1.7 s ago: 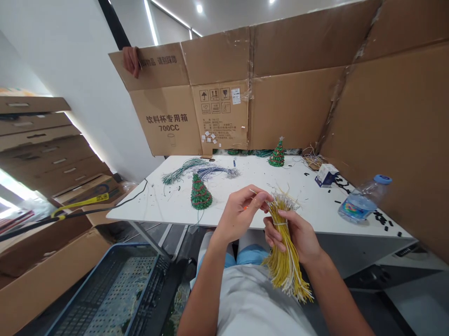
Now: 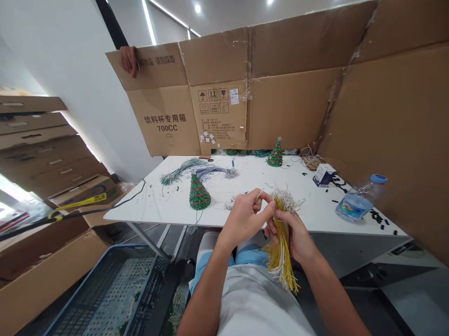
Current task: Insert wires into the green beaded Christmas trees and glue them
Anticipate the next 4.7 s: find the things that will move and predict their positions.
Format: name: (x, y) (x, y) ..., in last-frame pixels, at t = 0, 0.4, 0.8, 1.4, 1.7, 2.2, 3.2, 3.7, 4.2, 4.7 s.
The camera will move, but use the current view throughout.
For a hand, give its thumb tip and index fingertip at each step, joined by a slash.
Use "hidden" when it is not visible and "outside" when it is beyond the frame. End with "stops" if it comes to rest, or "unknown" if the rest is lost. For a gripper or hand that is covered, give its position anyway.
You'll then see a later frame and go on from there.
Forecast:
large bundle of yellow and white wires: (281, 241) (284, 239) (286, 240) (284, 242) (284, 242) (292, 237) (295, 235) (294, 233) (289, 238) (288, 238)
small bunch of yellow and white wires: hidden hidden (249, 205) (248, 215) (254, 221) (252, 218) (242, 210) hidden hidden hidden
left hand: (276, 204)/(272, 209) (274, 190)/(267, 194) (239, 175)/(238, 186) (253, 177)/(245, 189) (236, 174)/(236, 191) (231, 181)/(233, 180) (211, 175)/(209, 194) (256, 182)/(244, 198) (279, 196)/(270, 202) (275, 193)/(267, 199)
right hand: (272, 209)/(274, 227) (273, 208)/(277, 231) (272, 210)/(278, 232) (269, 214)/(275, 235) (269, 216)/(277, 238) (277, 217)/(285, 237) (278, 219)/(286, 234) (279, 210)/(285, 227) (270, 215)/(278, 230) (271, 214)/(277, 230)

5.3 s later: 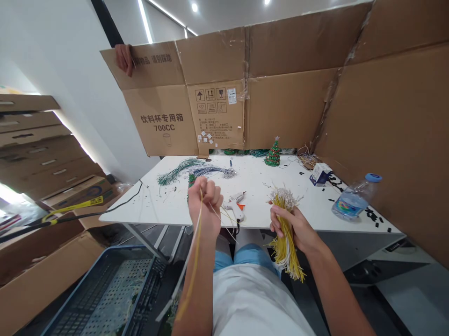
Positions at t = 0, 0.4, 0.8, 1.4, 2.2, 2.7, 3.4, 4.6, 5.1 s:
large bundle of yellow and white wires: (286, 233) (282, 237) (281, 240) (279, 236) (279, 246) (282, 249) (281, 243) hidden (315, 192)
small bunch of yellow and white wires: (203, 207) (242, 229) (266, 244) (213, 225) (243, 230) (247, 237) (231, 227) (211, 227) (226, 224)
left hand: (206, 178)/(203, 193) (246, 177)/(239, 196) (294, 209)/(283, 200) (181, 180)/(191, 191) (242, 179)/(242, 197) (279, 200)/(270, 195) (226, 180)/(222, 183) (212, 178)/(212, 180) (227, 177)/(224, 180)
right hand: (271, 206)/(276, 220) (265, 210)/(270, 214) (266, 209)/(272, 205) (255, 214)/(266, 211) (270, 212)/(269, 230) (272, 212)/(270, 232) (258, 224)/(260, 220) unknown

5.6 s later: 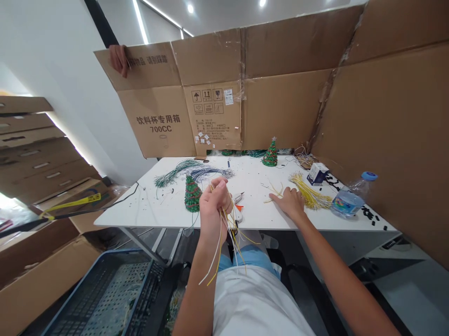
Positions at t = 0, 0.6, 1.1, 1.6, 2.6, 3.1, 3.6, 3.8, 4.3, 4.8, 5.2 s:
small bunch of yellow and white wires: (227, 227) (230, 225) (249, 226) (257, 226) (270, 224) (274, 221) (276, 220) (276, 210) (275, 201) stops
yellow and white wire pair: hidden hidden hidden hidden hidden hidden (255, 202) (246, 202) (243, 207) (253, 215) (250, 209)
left hand: (229, 181)/(225, 184) (232, 181)/(229, 185) (247, 184)/(240, 192) (255, 187)/(249, 192) (249, 183)/(258, 186) (258, 192)/(256, 195) (243, 185)/(239, 187) (221, 179)/(217, 181) (219, 179)/(215, 181) (240, 186)/(235, 187) (237, 186)/(232, 185)
right hand: (273, 194)/(286, 193) (274, 200)/(277, 202) (254, 215)/(246, 222) (249, 219)/(247, 232) (258, 208)/(260, 227) (262, 206)/(264, 225) (264, 204)/(263, 221) (270, 200)/(270, 213) (272, 191)/(276, 193) (260, 202)/(254, 210) (253, 215)/(247, 223)

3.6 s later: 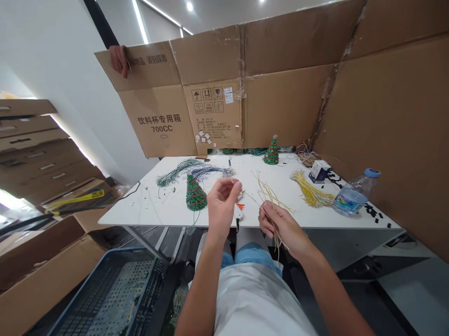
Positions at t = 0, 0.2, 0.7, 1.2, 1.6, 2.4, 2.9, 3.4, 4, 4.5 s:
small bunch of yellow and white wires: (273, 217) (274, 207) (275, 198) (270, 194) stops
yellow and white wire pair: (254, 200) (244, 200) (241, 204) (252, 213) (249, 207) (251, 206) (251, 206) (252, 206) (252, 203) (253, 200)
left hand: (242, 183)/(237, 185) (219, 177)/(215, 179) (218, 177)/(214, 179) (238, 184)/(233, 184) (236, 184)/(231, 183) (241, 186)/(235, 189) (240, 185)/(239, 181) (237, 186)/(238, 181) (243, 187)/(241, 182) (250, 185)/(250, 186)
right hand: (263, 202)/(263, 219) (269, 198)/(270, 211) (273, 189)/(276, 191) (260, 200)/(254, 207) (252, 213)/(247, 220) (256, 215)/(250, 226) (254, 217)/(250, 224) (255, 217)/(252, 222) (257, 214)/(255, 220) (258, 211)/(257, 215)

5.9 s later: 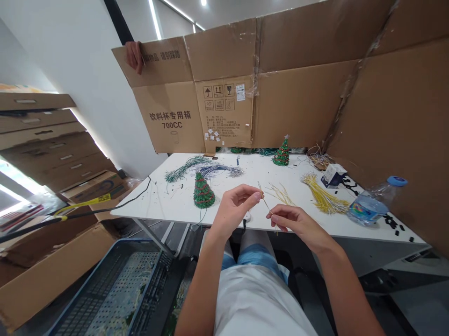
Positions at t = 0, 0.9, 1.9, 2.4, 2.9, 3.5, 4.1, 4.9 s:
yellow and white wire pair: (267, 205) (277, 203) (268, 203) (265, 201) (268, 202) (285, 204) (289, 200) (360, 197)
green beaded Christmas tree: (203, 192) (203, 192) (203, 192) (203, 192) (203, 192) (203, 188) (205, 183) (275, 197)
left hand: (264, 194)/(263, 198) (280, 201)/(277, 200) (262, 188)/(259, 189) (264, 192)/(263, 192) (267, 200)/(266, 202) (213, 194)/(197, 188) (215, 191)/(198, 179) (284, 216)/(273, 186)
right hand: (270, 216)/(268, 220) (281, 214)/(276, 217) (274, 222)/(272, 227) (271, 225)/(271, 229) (270, 226)/(268, 228) (278, 214)/(278, 215) (283, 212)/(282, 213) (314, 206)/(312, 207)

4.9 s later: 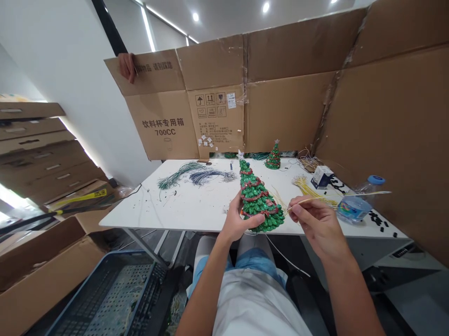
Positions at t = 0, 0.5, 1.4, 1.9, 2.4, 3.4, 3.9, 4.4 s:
yellow and white wire pair: (330, 196) (351, 211) (356, 230) (357, 246) (325, 214) (362, 230) (349, 259) (366, 228)
green beaded Christmas tree: (258, 199) (274, 219) (276, 221) (274, 216) stops
left hand: (266, 217)/(259, 189) (282, 250)/(277, 208) (285, 251)/(282, 214) (282, 247)/(275, 209) (285, 244)/(275, 213) (286, 242)/(278, 209) stops
right hand: (292, 206)/(292, 208) (296, 210)/(297, 209) (293, 210)/(295, 211) (288, 218)/(289, 219) (285, 210)/(288, 209) (287, 211)/(291, 211) (287, 213)/(290, 214) (291, 210)/(294, 209)

